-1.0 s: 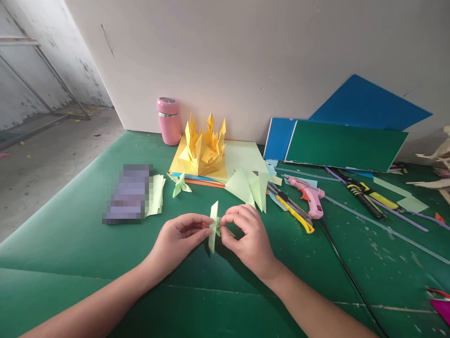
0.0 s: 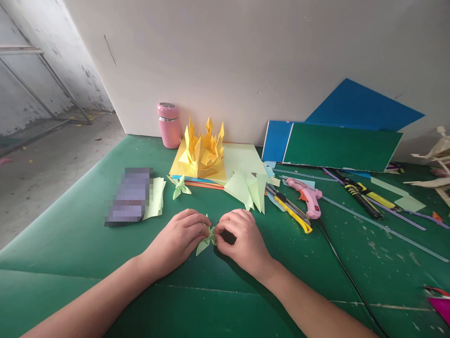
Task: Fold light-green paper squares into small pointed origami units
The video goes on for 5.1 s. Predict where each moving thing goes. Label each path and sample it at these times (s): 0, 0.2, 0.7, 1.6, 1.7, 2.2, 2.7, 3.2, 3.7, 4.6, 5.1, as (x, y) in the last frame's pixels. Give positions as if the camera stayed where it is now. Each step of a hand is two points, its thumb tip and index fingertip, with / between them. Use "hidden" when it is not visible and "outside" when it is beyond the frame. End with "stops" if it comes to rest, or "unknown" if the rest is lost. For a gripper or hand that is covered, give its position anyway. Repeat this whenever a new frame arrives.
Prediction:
small light-green origami butterfly: (209, 237) (209, 240) (209, 239) (211, 240) (211, 240) (210, 241) (209, 236) (206, 233) (187, 191) (184, 185) (184, 185)
light-green paper square: (236, 187) (236, 187) (236, 187) (236, 187) (236, 187) (236, 187) (236, 187) (236, 187) (236, 187) (234, 186) (196, 218)
left hand: (206, 230)/(209, 241) (212, 242)/(210, 237) (200, 234)/(205, 238) (203, 235)/(207, 242) (202, 234)/(205, 241) (203, 235)/(203, 244) (200, 233)/(204, 244) (193, 234)/(203, 243) (178, 192)/(182, 197) (216, 219)/(214, 211) (196, 205)/(204, 199)
right hand: (218, 232)/(216, 239) (217, 231)/(216, 238) (217, 232)/(216, 239) (215, 234)/(215, 241) (215, 233)/(214, 240) (215, 232)/(212, 240) (218, 230)/(212, 239) (213, 227)/(210, 237) (235, 204)/(226, 196) (241, 196)/(236, 185) (208, 227)/(222, 207)

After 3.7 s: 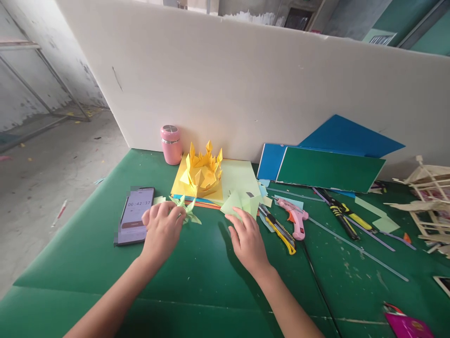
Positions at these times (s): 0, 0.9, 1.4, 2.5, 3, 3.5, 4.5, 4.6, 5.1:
light-green paper square: (231, 204) (232, 206) (198, 239) (207, 247) (209, 242) (214, 242) (211, 254) stops
left hand: (181, 213)/(185, 216) (215, 240)/(213, 230) (198, 230)/(205, 219) (204, 235)/(192, 211) (207, 242)/(205, 224) (213, 253)/(211, 243) (207, 245)/(206, 247) stops
right hand: (232, 225)/(225, 216) (238, 216)/(234, 205) (208, 249)/(220, 228) (229, 236)/(224, 238) (221, 260)/(206, 246) (218, 245)/(218, 249) (221, 241)/(220, 247) (220, 241)/(220, 247) (225, 238)/(220, 242)

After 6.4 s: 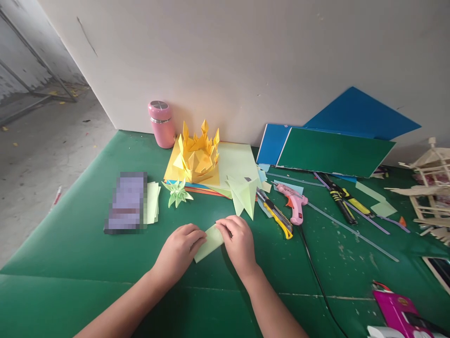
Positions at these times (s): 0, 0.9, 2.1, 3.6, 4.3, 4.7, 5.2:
left hand: (203, 235)/(207, 243) (199, 234)/(205, 242) (190, 238)/(208, 243) (200, 244)/(213, 244) (194, 280)/(215, 252) (201, 264)/(214, 253) (205, 229)/(206, 235)
right hand: (219, 222)/(214, 225) (219, 220)/(221, 219) (219, 221)/(222, 227) (229, 230)/(233, 244) (231, 237)/(211, 226) (220, 230)/(217, 223) (219, 228)/(217, 219)

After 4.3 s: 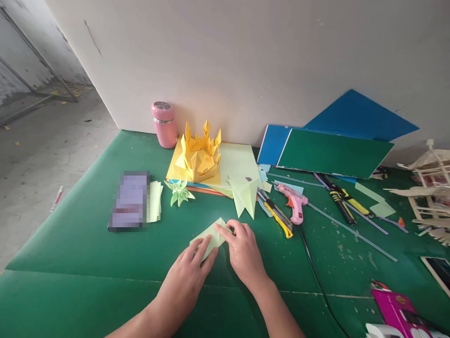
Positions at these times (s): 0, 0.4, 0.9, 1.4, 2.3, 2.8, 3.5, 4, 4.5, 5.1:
left hand: (196, 278)/(216, 251) (202, 262)/(215, 252) (207, 228)/(208, 233) (208, 228)/(207, 227) (207, 229)/(210, 235) (207, 231)/(214, 238) (207, 231)/(215, 237) stops
right hand: (233, 236)/(213, 225) (222, 229)/(218, 222) (221, 226)/(219, 217) (219, 225)/(217, 231) (219, 225)/(217, 231) (220, 224)/(217, 230) (212, 237)/(222, 217) (228, 221)/(235, 215) (231, 234)/(230, 233) (217, 235)/(222, 220)

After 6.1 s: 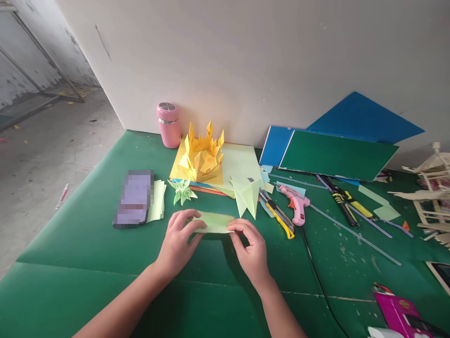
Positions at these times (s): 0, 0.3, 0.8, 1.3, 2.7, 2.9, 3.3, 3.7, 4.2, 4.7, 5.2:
light-green paper square: (214, 223) (210, 234) (212, 231) (212, 228) (212, 228) (212, 228) (211, 229) stops
left hand: (200, 226)/(204, 227) (191, 237)/(203, 242) (202, 235)/(205, 241) (201, 228)/(201, 231) (196, 227)/(196, 230) (196, 226)/(196, 233) (193, 241)/(209, 238) (198, 252)/(214, 239) (199, 255)/(217, 242) (198, 253)/(216, 242) (192, 249)/(207, 240)
right hand: (233, 229)/(227, 233) (230, 241)/(221, 246) (226, 235)/(224, 243) (226, 233)/(218, 237) (228, 234)/(217, 233) (228, 234)/(217, 233) (227, 234)/(216, 233) (228, 234)/(216, 233) (228, 236)/(216, 234) (232, 242)/(223, 235) (232, 242)/(223, 237)

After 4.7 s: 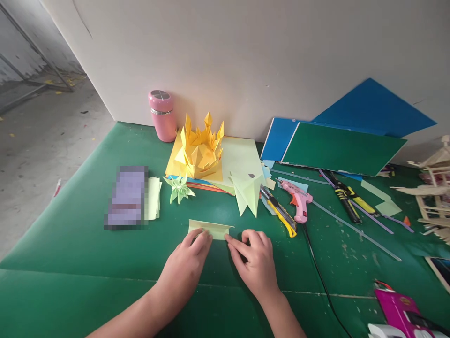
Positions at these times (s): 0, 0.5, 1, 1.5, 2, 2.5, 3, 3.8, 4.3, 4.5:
left hand: (196, 253)/(215, 240) (190, 250)/(205, 240) (190, 245)/(196, 247) (202, 244)/(207, 237) (204, 247)/(212, 236) (203, 248)/(212, 238) (201, 247)/(210, 240) stops
right hand: (231, 241)/(222, 234) (231, 242)/(222, 236) (232, 242)/(222, 238) (225, 228)/(222, 219) (223, 217)/(211, 214) (216, 222)/(211, 223) (216, 223)/(210, 225) (217, 227)/(208, 231) stops

